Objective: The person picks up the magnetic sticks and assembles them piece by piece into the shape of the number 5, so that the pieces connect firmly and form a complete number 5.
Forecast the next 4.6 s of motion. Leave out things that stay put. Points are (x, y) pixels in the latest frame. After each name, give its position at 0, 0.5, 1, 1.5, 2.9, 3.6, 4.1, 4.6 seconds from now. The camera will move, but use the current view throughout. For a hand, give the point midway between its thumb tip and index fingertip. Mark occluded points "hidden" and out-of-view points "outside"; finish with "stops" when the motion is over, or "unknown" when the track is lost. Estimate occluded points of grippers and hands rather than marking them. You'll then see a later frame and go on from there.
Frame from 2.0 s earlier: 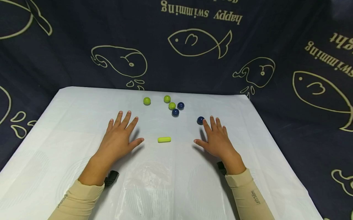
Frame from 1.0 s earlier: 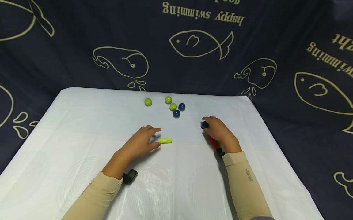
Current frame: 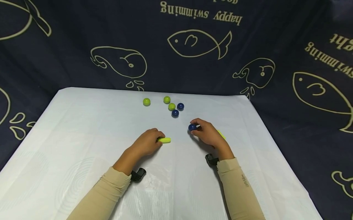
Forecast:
yellow magnetic stick: (164, 141) (163, 138) (165, 136) (166, 136) (170, 137) (171, 135) stops
blue magnetic ball: (192, 128) (188, 130) (183, 133) (179, 136) (181, 136) (182, 135) stops
left hand: (163, 141) (162, 139) (163, 137) (165, 137) (161, 131) (172, 114) (177, 114) (175, 114)
right hand: (191, 128) (187, 132) (181, 135) (177, 138) (178, 138) (179, 136) stops

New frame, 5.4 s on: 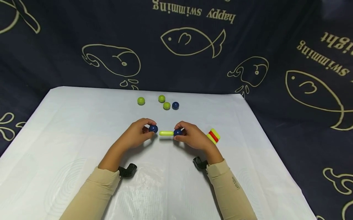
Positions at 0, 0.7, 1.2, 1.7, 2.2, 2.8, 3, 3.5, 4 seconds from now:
red magnetic stick: (208, 140) (208, 140) (208, 140) (208, 140) (208, 140) (207, 141) (207, 140) (201, 144) (196, 144)
right hand: (175, 135) (173, 136) (173, 134) (173, 132) (191, 126) (207, 137) (205, 142) (200, 145) (196, 144)

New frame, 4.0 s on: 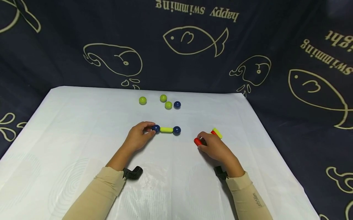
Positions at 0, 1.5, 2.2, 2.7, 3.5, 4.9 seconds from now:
red magnetic stick: (199, 144) (159, 139) (157, 140) stops
right hand: (198, 144) (159, 137) (157, 137) (157, 138) (170, 122) (176, 104)

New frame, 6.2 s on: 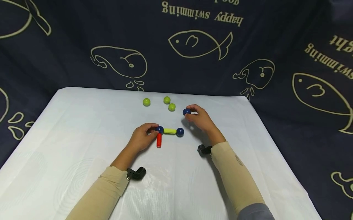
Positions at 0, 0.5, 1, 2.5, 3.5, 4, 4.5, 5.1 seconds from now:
blue magnetic ball: (186, 112) (186, 125) (175, 137) (160, 150) stops
yellow magnetic stick: (216, 141) (216, 141) (216, 141) (216, 141) (216, 141) (216, 141) (213, 142) (207, 146)
left hand: (158, 130) (158, 130) (158, 130) (158, 129) (157, 136) (158, 148) (158, 149) (159, 151)
right hand: (186, 112) (185, 125) (175, 136) (160, 151) (196, 136) (218, 140) (213, 144) (208, 148)

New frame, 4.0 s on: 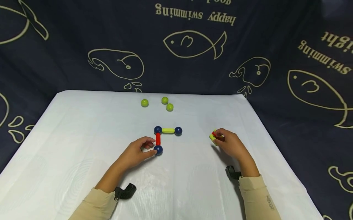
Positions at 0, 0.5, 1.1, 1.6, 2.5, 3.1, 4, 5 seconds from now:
yellow magnetic stick: (213, 139) (211, 141) (205, 145) (195, 146) (174, 148) (169, 150) stops
right hand: (215, 139) (210, 142) (206, 147) (196, 147) (174, 149) (170, 150) (174, 123) (169, 106)

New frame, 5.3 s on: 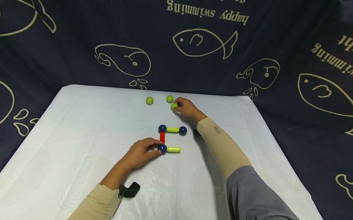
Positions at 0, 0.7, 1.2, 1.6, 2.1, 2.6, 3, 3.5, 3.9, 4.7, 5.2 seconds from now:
green magnetic ball: (174, 106) (178, 110) (184, 120) (189, 133) (188, 148) (187, 149) stops
red magnetic stick: (222, 138) (222, 138) (222, 138) (222, 138) (222, 138) (222, 138) (222, 138) (222, 138) (222, 138) (216, 138) (214, 142)
right hand: (174, 106) (177, 110) (184, 120) (189, 134) (188, 148) (186, 149) (186, 150) (197, 142) (218, 135) (215, 139) (213, 141)

